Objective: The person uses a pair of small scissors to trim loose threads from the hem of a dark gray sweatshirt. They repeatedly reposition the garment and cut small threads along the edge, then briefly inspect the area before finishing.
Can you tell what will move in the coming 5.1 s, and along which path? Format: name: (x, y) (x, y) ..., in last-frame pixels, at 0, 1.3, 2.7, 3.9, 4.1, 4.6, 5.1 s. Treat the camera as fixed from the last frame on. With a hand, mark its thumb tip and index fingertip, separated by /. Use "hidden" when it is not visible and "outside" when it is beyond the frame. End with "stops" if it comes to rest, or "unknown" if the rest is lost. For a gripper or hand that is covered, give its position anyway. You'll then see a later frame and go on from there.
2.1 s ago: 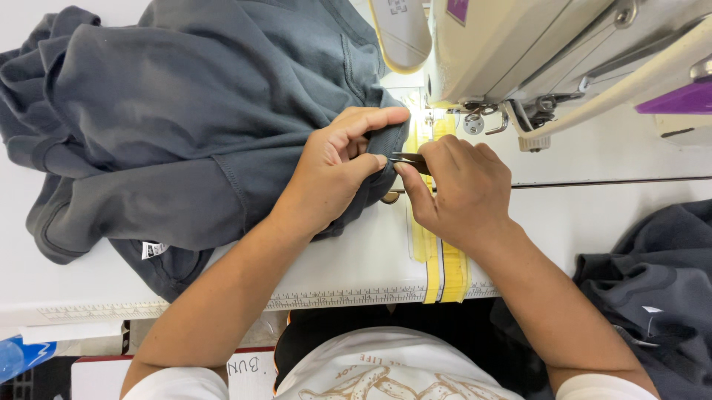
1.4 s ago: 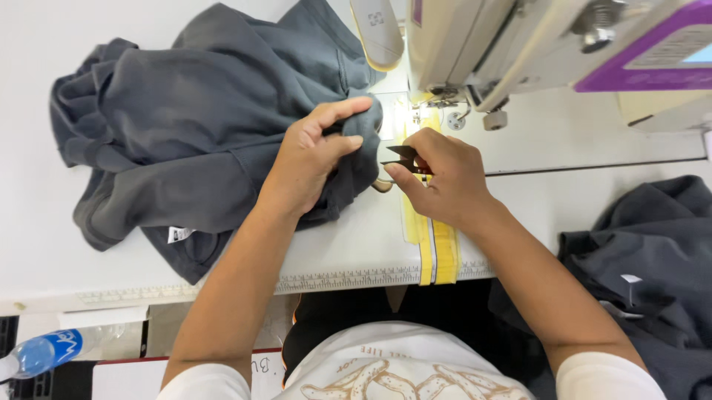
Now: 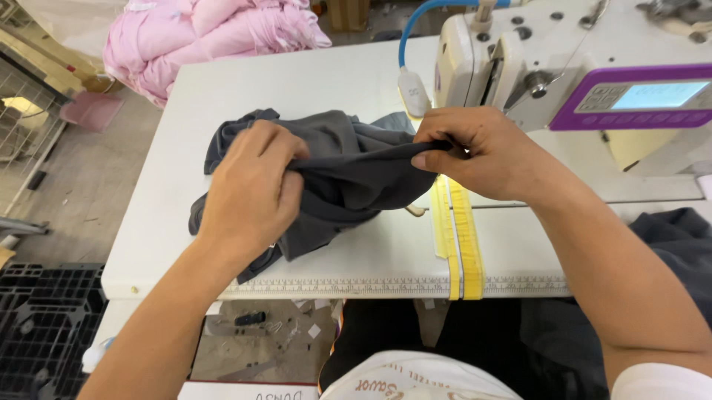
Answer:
dark gray sweatshirt: (328, 178) (325, 146) (309, 155) (316, 163) stops
small black thread scissors: (456, 148) hidden (444, 191) (439, 186) stops
left hand: (280, 174)/(298, 159) (338, 67)/(340, 46) (400, 173)/(406, 147) (409, 179)/(411, 165) (409, 179)/(407, 166) (409, 185)/(418, 167) (409, 185)/(420, 168)
right hand: (419, 158)/(434, 166) (308, 201)/(295, 193) (418, 198)/(432, 174) (424, 188)/(443, 185) (422, 191)/(443, 190) (425, 183)/(446, 184) (424, 184)/(447, 186)

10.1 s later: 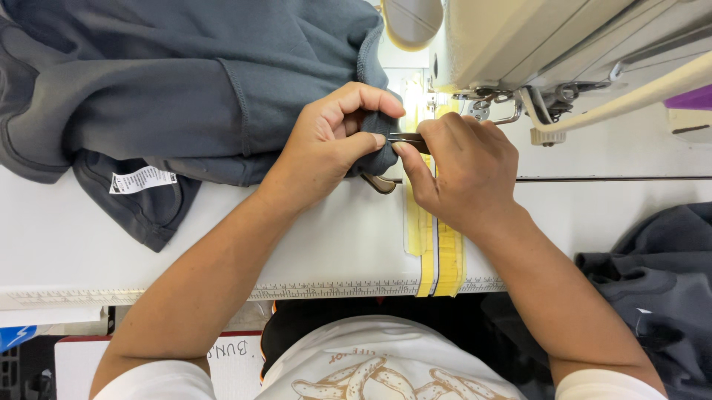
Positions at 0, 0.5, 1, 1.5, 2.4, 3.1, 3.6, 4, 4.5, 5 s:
small black thread scissors: (418, 141) (423, 141) (447, 161) (434, 149) (425, 143) stops
right hand: (405, 140)/(428, 140) (407, 142)/(421, 151) (413, 147)/(428, 164) (401, 154)/(421, 131) (400, 144)/(426, 136) (404, 142)/(429, 136) (400, 143)/(418, 136) stops

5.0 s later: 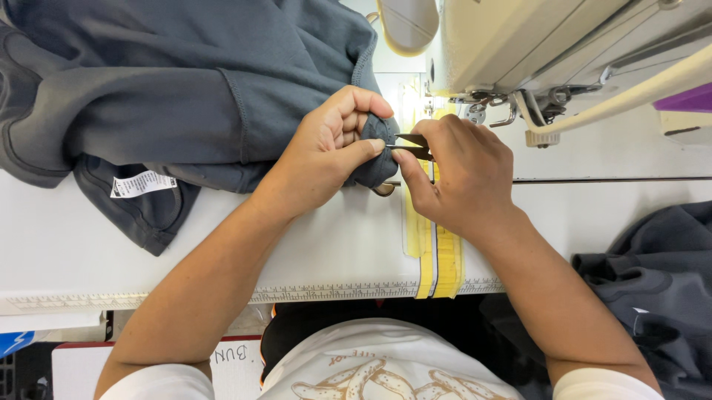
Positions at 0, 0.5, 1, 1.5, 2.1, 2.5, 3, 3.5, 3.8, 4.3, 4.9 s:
small black thread scissors: (422, 147) (397, 158) (410, 149) (412, 144) (406, 148) (410, 149) (428, 141) (422, 151) (419, 151) (424, 144) (413, 145)
right hand: (401, 149)/(418, 138) (397, 158)/(413, 161) (400, 151)/(416, 150) (404, 146)/(421, 143) (402, 147)/(426, 157) (400, 152)/(418, 157) (413, 141)/(426, 145) (400, 157)/(416, 149) (392, 162)/(408, 142) (404, 145)/(425, 135) (402, 144)/(427, 145)

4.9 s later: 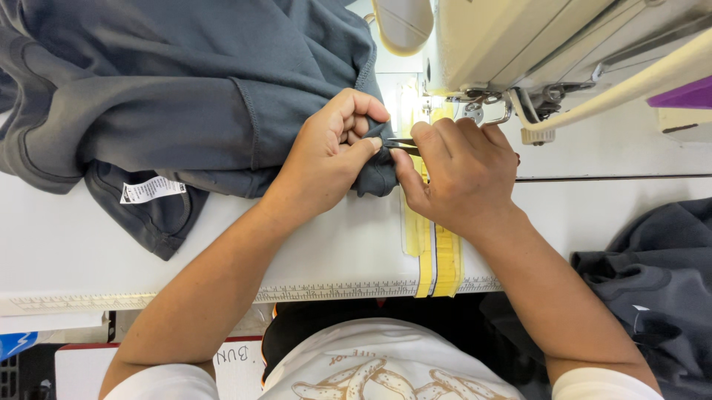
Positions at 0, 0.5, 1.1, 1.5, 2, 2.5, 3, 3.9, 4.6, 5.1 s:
dark gray sweatshirt: (211, 117) (211, 117) (208, 118) (145, 94) (8, 176) (95, 200) (60, 125) (200, 120) stops
small black thread scissors: (411, 146) (417, 147) (400, 148) (393, 154) (368, 164) outside (239, 251) (430, 137) (439, 173) (443, 167)
left hand: (374, 141)/(386, 122) (377, 145)/(387, 122) (378, 146)/(386, 120) (325, 158)/(335, 125) (201, 207)/(204, 180) outside unknown
right hand: (399, 144)/(424, 145) (398, 153)/(412, 147) (401, 150)/(413, 150) (355, 158)/(351, 151) (306, 166)/(296, 158) outside/(248, 37) (262, 251)/(223, 219) (406, 141)/(416, 108) (427, 141)/(428, 155) (427, 138)/(430, 142)

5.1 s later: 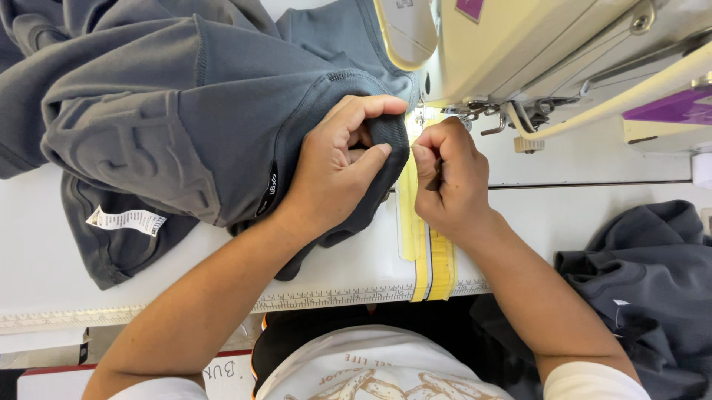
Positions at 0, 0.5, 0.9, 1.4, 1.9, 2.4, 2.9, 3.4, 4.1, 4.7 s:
dark gray sweatshirt: (211, 131) (205, 134) (188, 201) (201, 220) (195, 230) (203, 231) (221, 207) (259, 233) (248, 218) (246, 241)
small black thread scissors: (438, 174) (456, 185) (433, 302) (400, 299) (398, 349) (497, 280) hidden hidden (410, 346) (422, 360)
left hand: (379, 149)/(404, 110) (372, 164)/(406, 117) (332, 305)/(347, 245) (315, 325)/(327, 284) (316, 339)/(322, 295) (278, 334)/(288, 308) (248, 300)/(290, 257) (191, 301)/(259, 251) (202, 243)/(241, 212) (297, 272)/(325, 251)
right hand: (424, 147)/(426, 150) (436, 155)/(431, 172) (382, 317)/(388, 309) (375, 289)/(369, 304) (354, 368)/(375, 367) (447, 257)/(441, 263) (360, 296)/(374, 309) (420, 257)/(413, 239) (363, 348)/(360, 301) (400, 307)/(377, 302)

